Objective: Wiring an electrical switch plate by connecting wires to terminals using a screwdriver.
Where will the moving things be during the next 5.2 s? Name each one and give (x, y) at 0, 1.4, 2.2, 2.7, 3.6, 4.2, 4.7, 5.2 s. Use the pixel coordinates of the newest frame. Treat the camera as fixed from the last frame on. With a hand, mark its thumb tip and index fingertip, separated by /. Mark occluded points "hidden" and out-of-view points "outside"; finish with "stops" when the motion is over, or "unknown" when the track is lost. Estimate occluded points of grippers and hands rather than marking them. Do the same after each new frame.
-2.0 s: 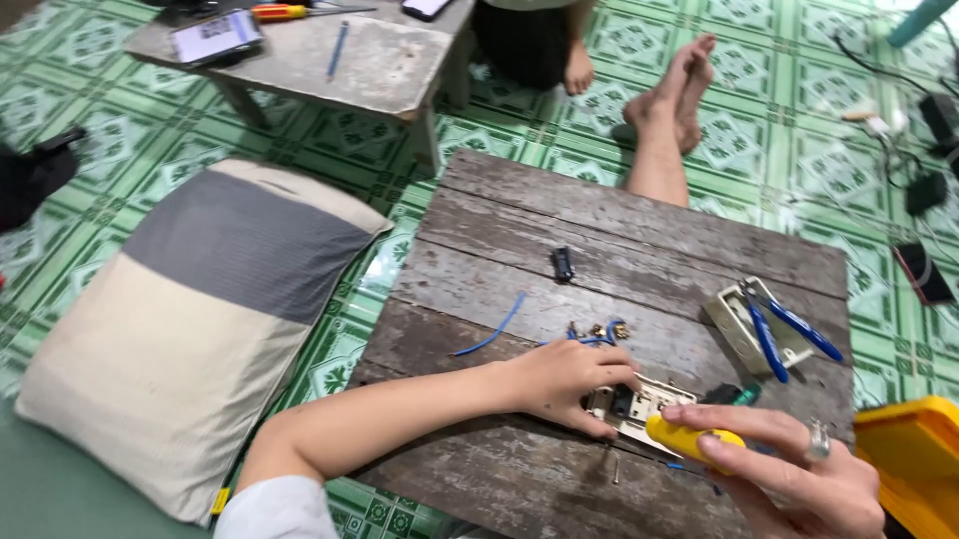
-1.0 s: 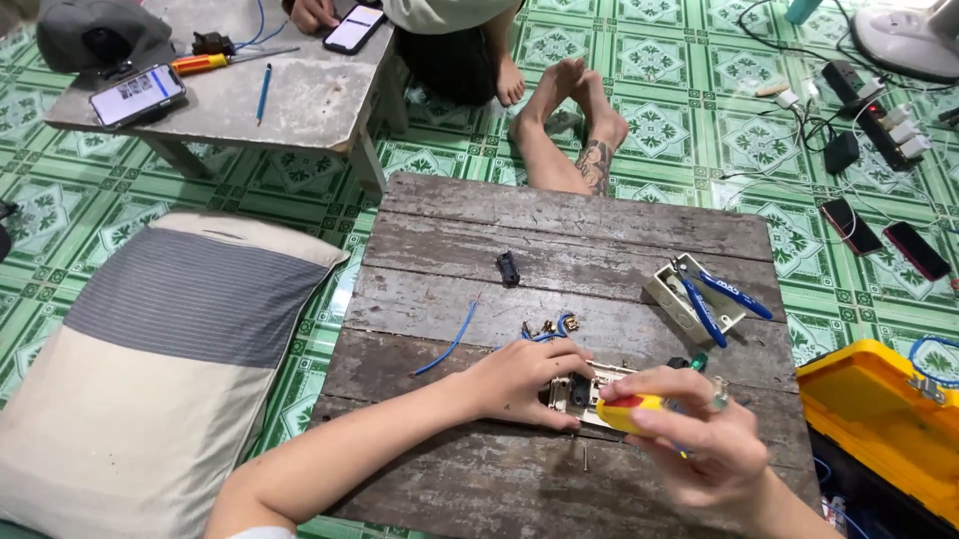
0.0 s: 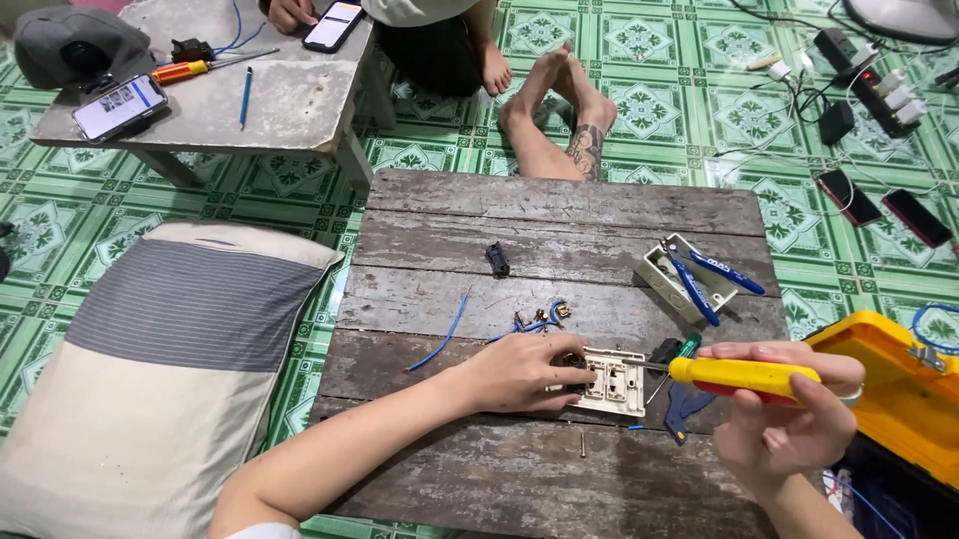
yellow and red screwdriver: (712, 374) (665, 370) (630, 401) (629, 392) (693, 403) (757, 356) (765, 353) (762, 346)
white switch plate: (602, 383) (594, 363) (598, 371) (599, 376) (592, 378) (598, 369) (603, 365) (603, 359)
left hand: (574, 393)/(592, 375) (576, 397)/(581, 369) (575, 405)/(585, 377) (576, 405)/(585, 379) (576, 411)/(594, 339) (577, 407)/(563, 306) (550, 411)/(565, 305) (567, 389)/(560, 354)
right hand: (750, 395)/(799, 378) (682, 397)/(737, 376) (638, 431)/(659, 412) (640, 416)/(660, 412) (729, 425)/(775, 413) (787, 376)/(836, 362) (799, 371)/(842, 357) (789, 363)/(831, 344)

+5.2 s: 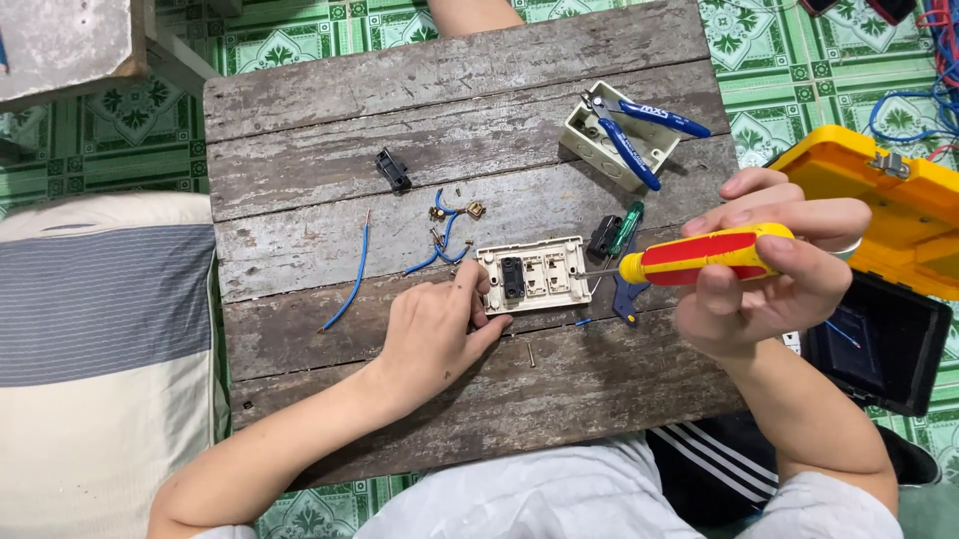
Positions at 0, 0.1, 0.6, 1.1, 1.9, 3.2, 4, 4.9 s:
yellow and red screwdriver: (683, 260) (685, 259) (690, 262) (680, 276) (667, 274) (671, 218) (626, 244) (619, 259)
white switch plate: (532, 275) (536, 270) (540, 283) (537, 289) (538, 300) (530, 307) (530, 301) (538, 300)
left hand: (500, 315)/(482, 283) (502, 309)/(479, 276) (515, 323)/(501, 279) (512, 318)/(521, 285) (519, 338)/(528, 282) (531, 374)/(530, 253) (514, 357)/(532, 247) (525, 333)/(529, 262)
right hand: (717, 277)/(766, 248) (714, 277)/(764, 247) (734, 272)/(775, 243) (726, 254)/(769, 235) (722, 253)/(755, 221) (712, 210)/(796, 139) (633, 247)/(688, 194) (584, 231)/(576, 166)

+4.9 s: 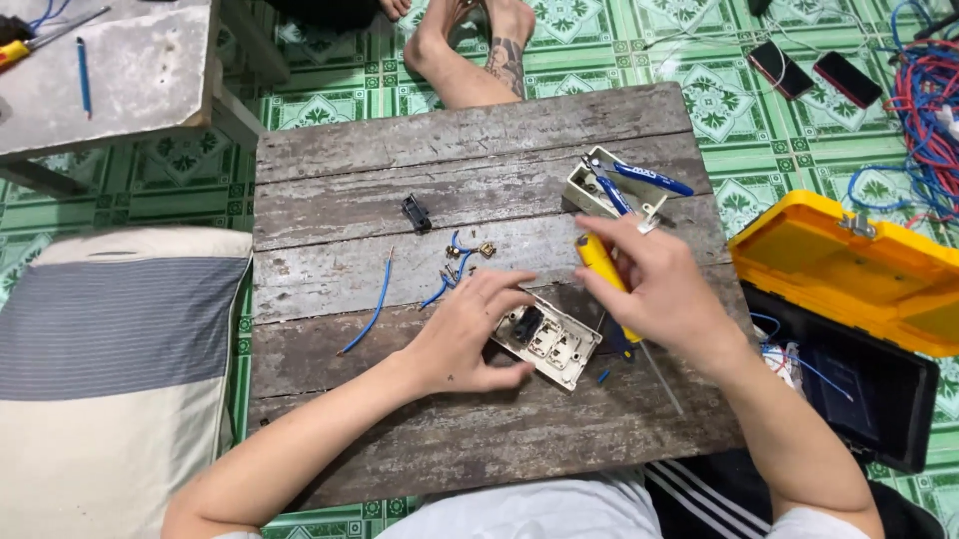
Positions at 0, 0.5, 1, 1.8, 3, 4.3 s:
yellow and red screwdriver: (617, 302) (606, 263) (580, 295) (562, 277) stops
white switch plate: (545, 338) (535, 335) (532, 326) (526, 324) (514, 314) (514, 314)
left hand: (534, 368)/(538, 304) (533, 367)/(535, 298) (532, 359)/(526, 298) (524, 354)/(519, 299) (416, 278)/(413, 278) (564, 410)/(567, 402)
right hand: (586, 277)/(579, 222) (595, 281)/(594, 223) (579, 300)/(562, 285) (580, 307)/(576, 320) (611, 307)/(580, 277) (627, 297)/(607, 278)

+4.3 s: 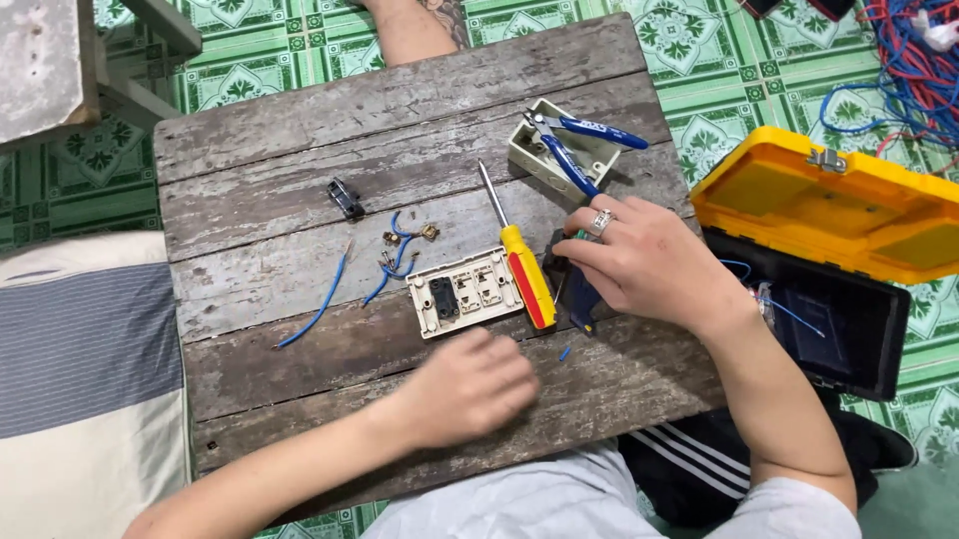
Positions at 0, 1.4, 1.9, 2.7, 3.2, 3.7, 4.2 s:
short blue wire: (399, 225) (399, 225) (408, 236) (458, 254) (522, 295) (514, 286) (516, 300)
left hand: (528, 387)/(530, 379) (380, 219)/(392, 209) (398, 226)/(397, 219) (452, 230)/(447, 229) (502, 278)/(509, 266) (510, 280)/(515, 265) (514, 295)/(523, 254)
right hand: (586, 263)/(562, 244) (559, 274)/(528, 292) (549, 280)/(526, 285) (546, 244)/(538, 226) (529, 291)/(525, 287) (525, 290)/(532, 293) (528, 311)/(531, 306)

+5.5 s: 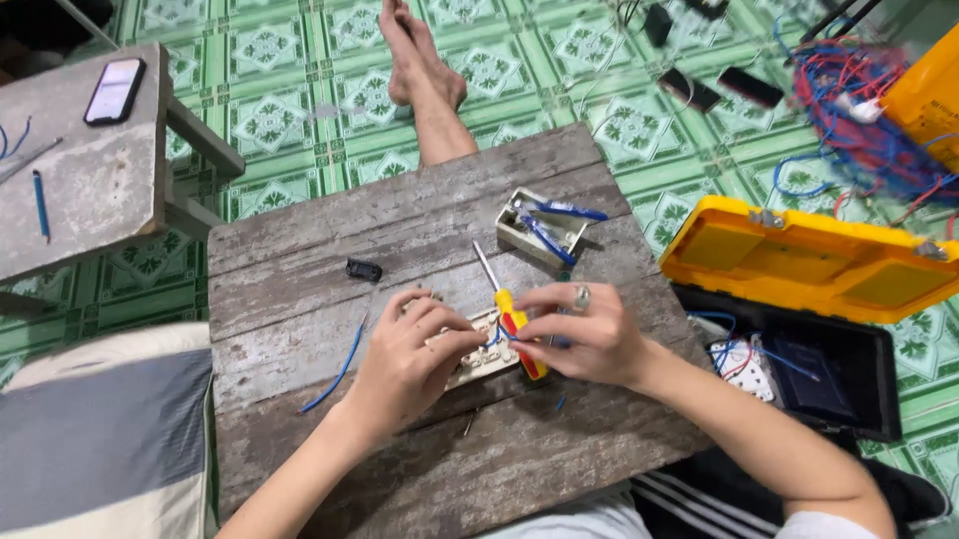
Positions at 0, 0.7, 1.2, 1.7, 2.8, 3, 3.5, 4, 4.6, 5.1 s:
white switch plate: (474, 349) (476, 353) (476, 355) (480, 349) (485, 366) (482, 369) (487, 370) (514, 420) (529, 426) (451, 351)
short blue wire: (501, 334) (471, 357) (466, 354) (463, 350) hidden hidden (471, 355) (515, 404) (527, 406) (414, 322)
small green screwdriver: (562, 332) (562, 332) (562, 332) (562, 332) (562, 332) (562, 332) hidden hidden (558, 290) (523, 276)
left hand: (474, 337)/(483, 339) (463, 381)/(454, 341) (463, 378)/(453, 344) (465, 375)/(454, 341) (476, 399)/(463, 336) (476, 401)/(465, 335) (473, 404)/(456, 339) (499, 456)/(495, 395) (519, 466)/(506, 400) (446, 392)/(393, 335)
right hand: (517, 333)/(522, 335) (485, 359)/(496, 364) (481, 353)/(490, 359) (483, 355)/(488, 360) (461, 379)/(456, 376) (464, 357)/(456, 358) (518, 299)/(508, 283) (567, 287)/(559, 275) (561, 295)/(561, 275) (550, 293)/(525, 261)

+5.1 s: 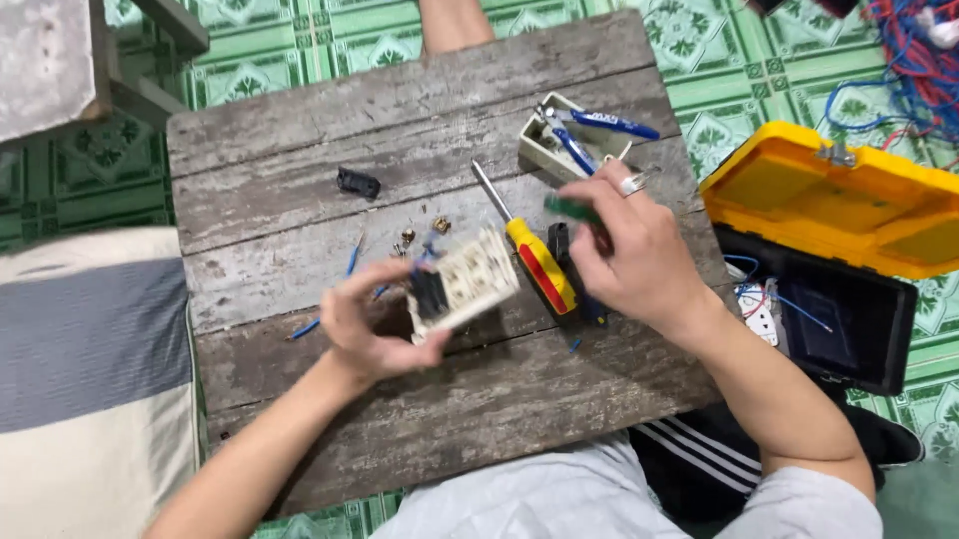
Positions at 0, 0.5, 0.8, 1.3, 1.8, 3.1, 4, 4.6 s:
white switch plate: (463, 286) (449, 268) (451, 270) (455, 280) (530, 443) (499, 346) stops
short blue wire: (427, 252) (409, 239) (414, 240) (422, 248) (540, 422) (498, 318) stops
small green screwdriver: (574, 208) (523, 385) (520, 379) (524, 369) (521, 350) (575, 240) (519, 243) (546, 255)
left hand: (455, 328)/(401, 264) (444, 313)/(374, 251) (446, 313)/(382, 256) (449, 325)/(392, 271) (504, 467)/(516, 429) (415, 253)/(421, 243) (427, 253)/(431, 253) (430, 252)/(440, 250)
right hand: (581, 230)/(557, 192) (514, 355)/(523, 363) (520, 345)/(516, 353) (527, 333)/(515, 338) (519, 329)/(505, 320) (571, 237)/(564, 225) (548, 245)/(552, 223) (549, 257)/(522, 201)

